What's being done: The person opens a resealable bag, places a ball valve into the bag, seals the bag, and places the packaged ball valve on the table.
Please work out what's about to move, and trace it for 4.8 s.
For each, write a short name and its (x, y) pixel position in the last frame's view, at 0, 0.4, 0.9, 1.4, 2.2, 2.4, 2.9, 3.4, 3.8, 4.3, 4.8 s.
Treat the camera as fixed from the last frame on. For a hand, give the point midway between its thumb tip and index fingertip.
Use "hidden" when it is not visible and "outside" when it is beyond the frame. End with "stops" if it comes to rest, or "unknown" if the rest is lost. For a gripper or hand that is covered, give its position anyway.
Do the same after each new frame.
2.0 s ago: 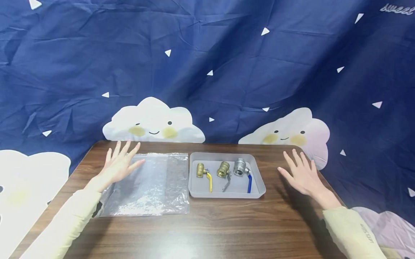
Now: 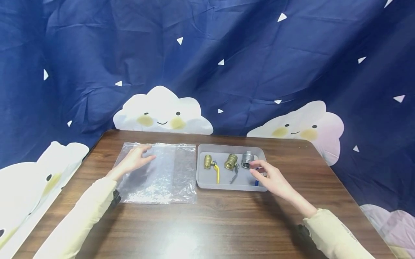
right hand: (255, 168) (242, 176) (228, 187) (215, 196) (205, 196) (204, 196) (203, 196) stops

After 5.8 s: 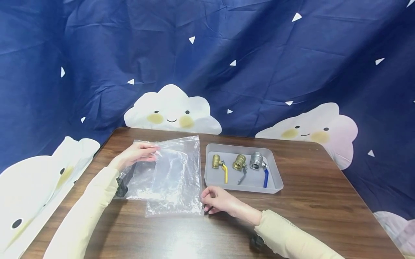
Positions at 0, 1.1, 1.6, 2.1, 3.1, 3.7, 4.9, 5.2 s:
clear resealable plastic bag: (176, 178) (192, 187) (198, 192) (201, 203) (210, 214) (209, 216) stops
left hand: (162, 149) (176, 149) (181, 152) (187, 160) (192, 174) (192, 174) (201, 176) (200, 176)
right hand: (206, 199) (226, 211) (232, 212) (234, 203) (239, 199) (242, 186) (237, 186) (237, 186)

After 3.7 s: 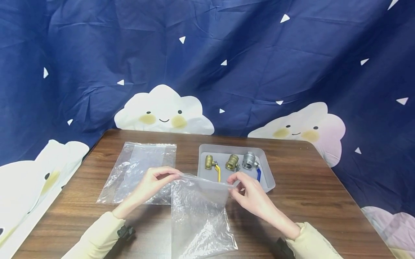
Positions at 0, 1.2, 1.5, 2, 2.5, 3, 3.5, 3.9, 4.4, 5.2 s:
left hand: (184, 176) (193, 177) (192, 177) (196, 177) (196, 178) (200, 179) (203, 181) (205, 183) (206, 183) (209, 183)
right hand: (234, 186) (230, 186) (230, 186) (230, 186) (229, 185) (227, 185) (217, 181) (213, 182) stops

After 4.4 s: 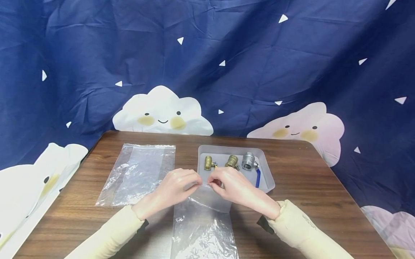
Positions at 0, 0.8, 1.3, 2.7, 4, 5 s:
right hand: (214, 184) (213, 183) (215, 181) (216, 179) (220, 186) (225, 186)

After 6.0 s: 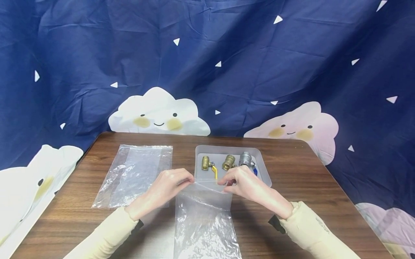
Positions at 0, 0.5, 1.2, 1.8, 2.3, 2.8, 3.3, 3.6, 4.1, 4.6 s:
right hand: (226, 186) (228, 186) (230, 184) (224, 186) (225, 186) (226, 185) (227, 184) (225, 180) (241, 165) (253, 160)

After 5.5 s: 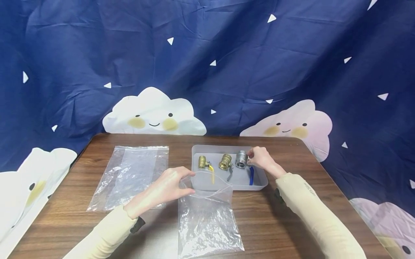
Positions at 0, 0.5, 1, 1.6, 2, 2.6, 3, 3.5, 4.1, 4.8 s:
silver ball valve with blue handle: (243, 161) (240, 161) (240, 161) (238, 161) (238, 161) (237, 161) (237, 161) (239, 160) (236, 153) (229, 145)
right hand: (253, 159) (249, 160) (251, 162) (254, 161) (254, 161) (249, 160) (248, 160) (249, 158) (247, 151) (241, 145)

